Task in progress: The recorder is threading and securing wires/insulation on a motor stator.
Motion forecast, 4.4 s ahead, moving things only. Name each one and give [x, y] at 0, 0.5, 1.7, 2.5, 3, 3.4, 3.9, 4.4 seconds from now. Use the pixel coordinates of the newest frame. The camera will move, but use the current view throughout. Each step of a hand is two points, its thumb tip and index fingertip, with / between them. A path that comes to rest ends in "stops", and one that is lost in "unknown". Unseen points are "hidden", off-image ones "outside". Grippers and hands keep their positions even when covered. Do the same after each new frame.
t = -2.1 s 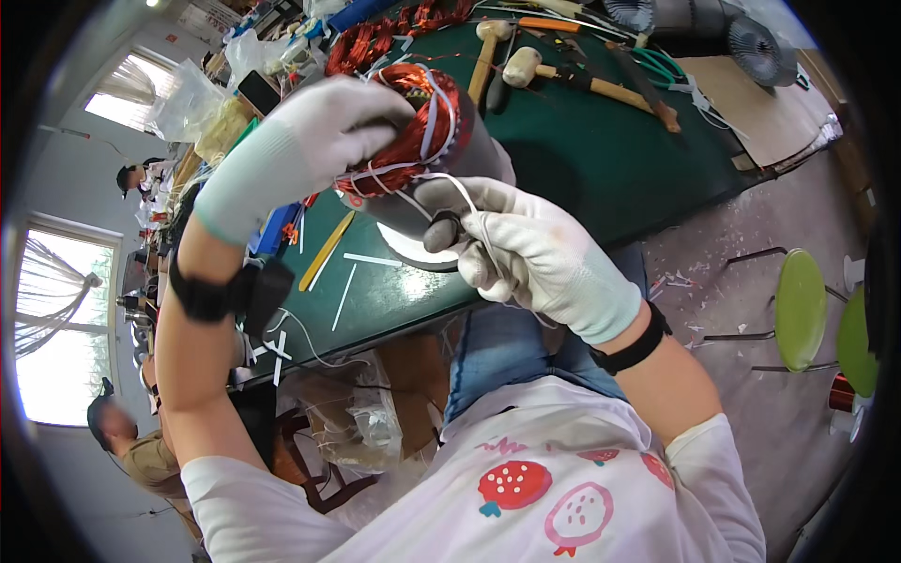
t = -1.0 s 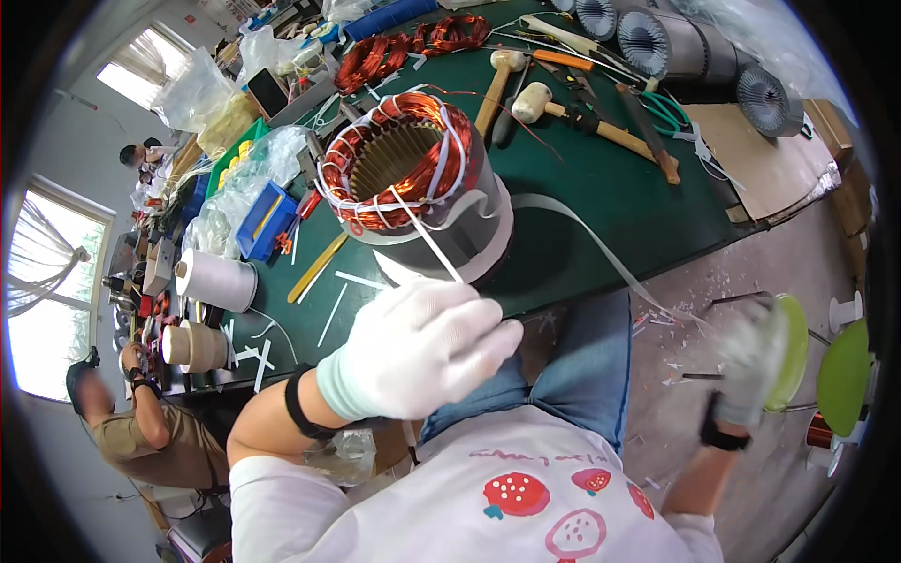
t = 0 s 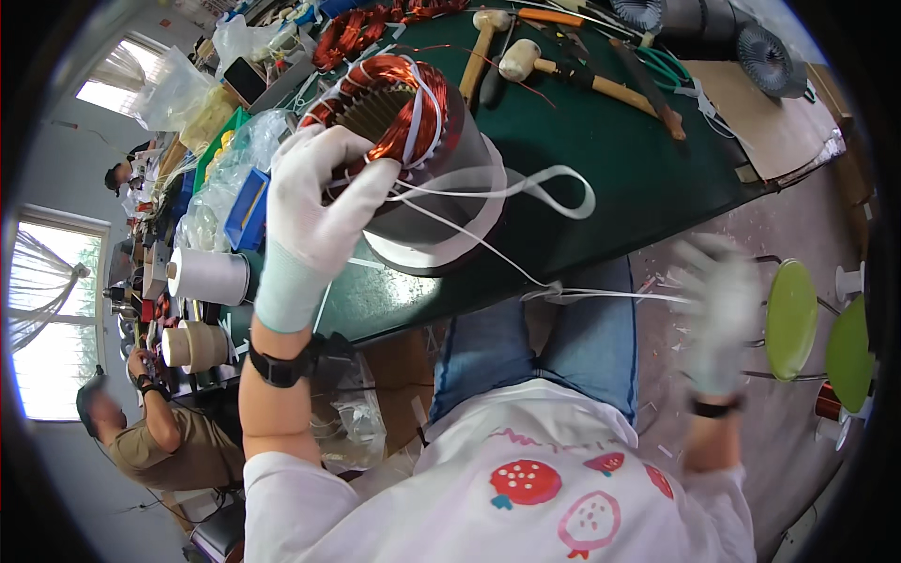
motor stator with copper windings: [401, 152] [411, 149] [401, 147] [402, 132] [409, 152] [412, 149] [436, 144] [399, 149]
white lacing cord: [507, 260] [476, 260] [532, 236] [435, 208] [422, 236] [564, 281] [535, 298] [426, 241]
left hand: [387, 168]/[370, 166] [374, 195]/[366, 163] [521, 393]/[560, 375] [396, 196]/[393, 152] [396, 194]/[383, 174] [351, 180]/[357, 161] [389, 149]/[420, 34] outside
right hand: [741, 294]/[724, 271] [623, 302]/[595, 273] [801, 274]/[794, 258] [503, 251]/[488, 272] [429, 321]/[434, 305] [812, 407]/[825, 382] [757, 279]/[743, 257] [471, 286]/[452, 306]

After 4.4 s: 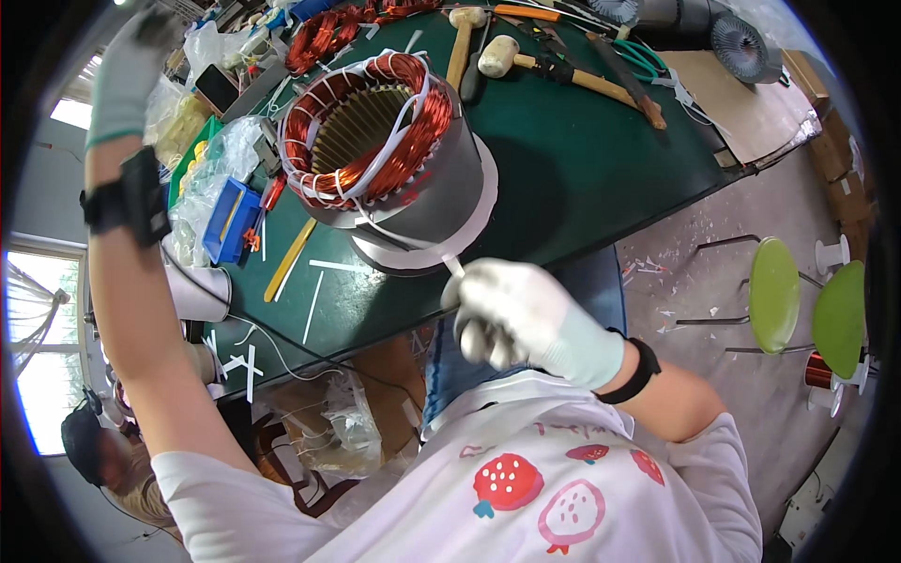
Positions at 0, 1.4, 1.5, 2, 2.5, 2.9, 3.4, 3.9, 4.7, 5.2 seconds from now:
motor stator with copper windings: [383, 152] [383, 152] [383, 152] [381, 141] [398, 147] [397, 151] [396, 153] [406, 149] [390, 138] [375, 122]
white lacing cord: [415, 243] [434, 238] [411, 224] [416, 215] [549, 264] [419, 228] [395, 207] [536, 204] [430, 230] [399, 209]
metal lacing needle: [387, 232] [424, 208] [428, 206] [446, 247] hidden hidden hidden hidden hidden hidden
left hand: outside [483, 376]/[522, 351] [455, 370]/[493, 344] [384, 211]/[378, 156] [349, 191]/[338, 173] [357, 197]/[352, 123] [332, 146]/[365, 122] [376, 185]/[397, 166] [376, 199]/[360, 157] [398, 202]/[383, 161]
right hand: [466, 285]/[447, 307] [589, 221]/[549, 222] [461, 264]/[442, 290] [441, 280]/[436, 299] [820, 330]/[821, 310] [493, 278]/[449, 274] [410, 225]/[409, 225] [740, 258]/[715, 223] [466, 294]/[445, 300] [441, 237]/[407, 279]

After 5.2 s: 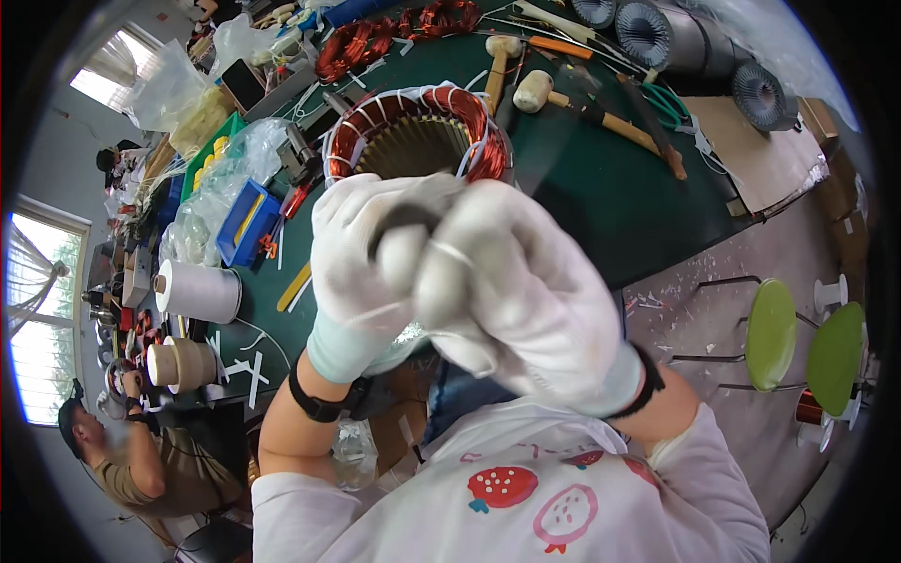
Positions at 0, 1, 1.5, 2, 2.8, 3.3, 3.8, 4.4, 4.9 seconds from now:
motor stator with copper windings: [420, 155] [442, 191] [437, 184] [483, 182] [483, 182] [421, 168] [446, 181] [462, 179] [460, 180]
white lacing cord: [450, 256] [554, 266] [426, 241] [469, 384] [446, 249] [433, 246] [562, 287] [464, 286] [460, 286]
metal lacing needle: hidden hidden [451, 251] [480, 252] [473, 224] hidden hidden [501, 256] [467, 241]
left hand: [436, 239]/[429, 198] [424, 250]/[389, 190] [377, 152]/[403, 124] [415, 208]/[458, 181] [498, 378]/[529, 359] [427, 249]/[410, 207] [402, 227]/[393, 204] [425, 232]/[446, 171] [412, 187]/[421, 132]
right hand: [514, 306]/[471, 336] [792, 317]/[796, 299] [447, 265]/[442, 290] [492, 348]/[448, 258] [530, 252]/[496, 270] [465, 328]/[458, 328] [821, 341]/[822, 329] [529, 305]/[476, 291] [468, 256]/[475, 277]

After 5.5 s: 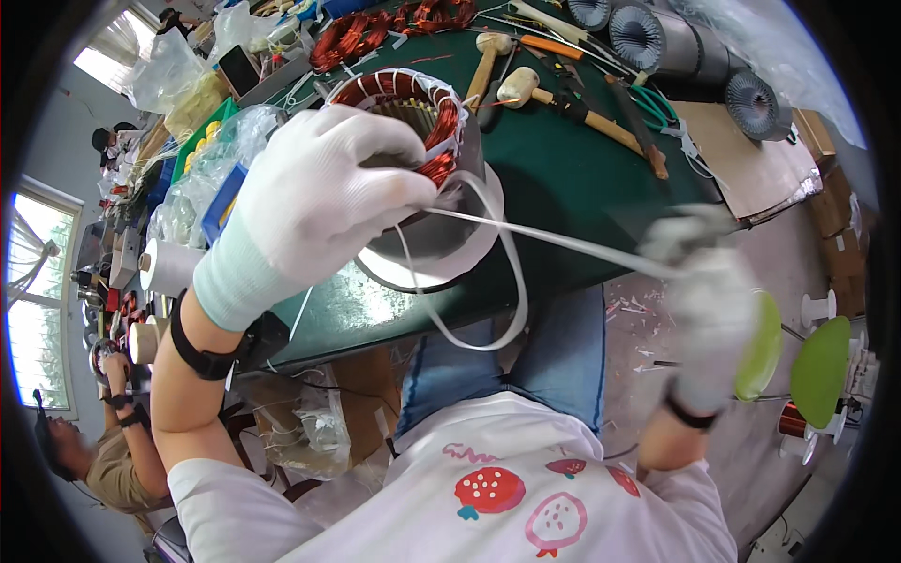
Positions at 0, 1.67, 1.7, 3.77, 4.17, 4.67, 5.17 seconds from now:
motor stator with copper windings: [420, 152] [435, 160] [439, 162] [404, 159] [393, 130] [407, 150] [422, 168]
white lacing cord: [507, 239] [518, 304] [518, 310] [490, 245] [474, 240] [448, 246] [475, 257]
metal lacing needle: hidden hidden hidden hidden [582, 165] [636, 208] [662, 232]
left hand: [392, 205]/[422, 195] [377, 204]/[378, 166] [390, 196]/[391, 156] [464, 329]/[471, 307] [409, 224]/[405, 173] [426, 199]/[404, 185] [415, 190]/[396, 176]
right hand: [715, 276]/[707, 247] [752, 316]/[739, 300] [738, 304]/[723, 290] [666, 245]/[636, 226] [519, 245]/[457, 267] [447, 313]/[433, 319] [617, 296]/[618, 261]

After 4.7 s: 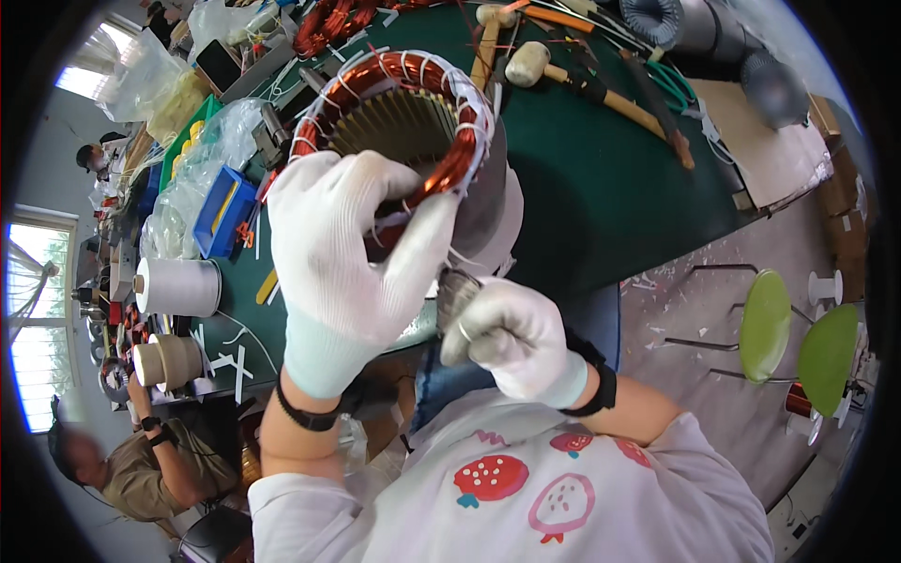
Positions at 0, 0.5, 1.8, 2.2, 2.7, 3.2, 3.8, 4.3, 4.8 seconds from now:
motor stator with copper windings: [405, 152] [424, 170] [422, 174] [397, 167] [393, 152] [405, 150] [413, 164] [415, 167] [413, 149]
white lacing cord: [462, 262] [491, 268] [491, 277] [458, 254] [432, 257] [485, 269] [499, 257] [501, 250] [465, 235]
metal lacing needle: [675, 220] [693, 235] hidden [647, 174] hidden hidden [483, 195] [488, 173] [519, 143]
left hand: [431, 209]/[406, 195] [418, 198]/[394, 183] [376, 226]/[423, 210] [497, 380]/[526, 354] [428, 270]/[417, 206] [404, 223]/[393, 194] [388, 219]/[378, 185] [387, 215]/[371, 179] [386, 221]/[372, 180]
right hand: [467, 343]/[450, 343] [644, 303]/[645, 264] [635, 333]/[633, 319] [626, 234]/[591, 233] [501, 331]/[458, 330] [597, 273]/[591, 253] [555, 197]/[535, 164] [563, 199]/[547, 178] [480, 163]/[487, 124]

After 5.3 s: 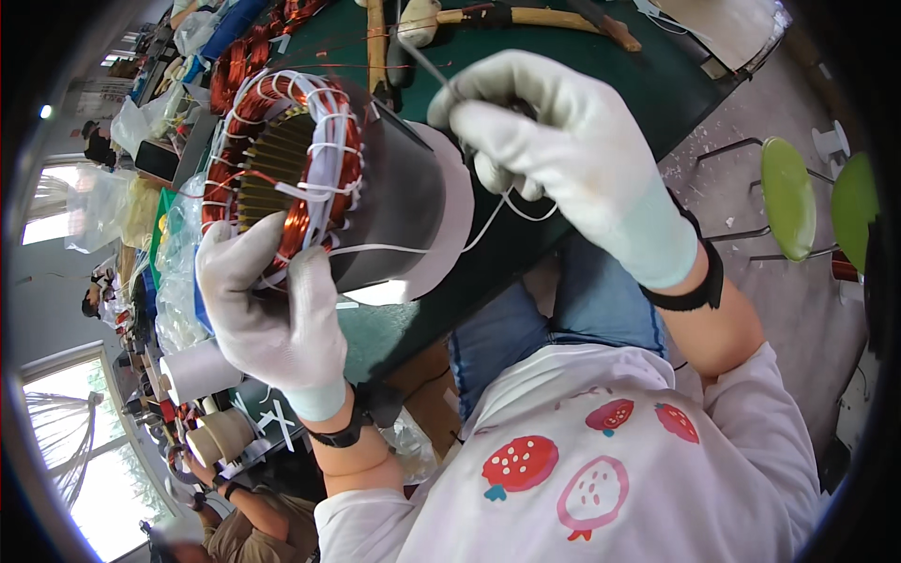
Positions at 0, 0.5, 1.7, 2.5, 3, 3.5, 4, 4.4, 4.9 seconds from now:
motor stator with copper windings: [324, 183] [328, 182] [310, 181] [321, 182] [318, 179] [320, 184] [315, 175] [287, 186] [293, 176]
white lacing cord: [443, 251] [443, 229] [409, 181] [411, 240] [420, 245] [577, 120] [397, 147] [559, 344] [414, 213]
metal lacing needle: [427, 66] [364, 129] [322, 261] hidden hidden hidden hidden hidden hidden
left hand: [306, 255]/[269, 227] [303, 253]/[264, 224] [281, 298]/[269, 215] [292, 306]/[278, 214] [295, 306]/[276, 210] [319, 268]/[282, 207] [329, 229]/[289, 183] [346, 205]/[299, 169] [353, 227]/[307, 177]
right hand: [451, 107]/[434, 113] [455, 81]/[401, 69] [414, 256]/[380, 191] [411, 489]/[379, 450] [527, 103]/[427, 49] unknown

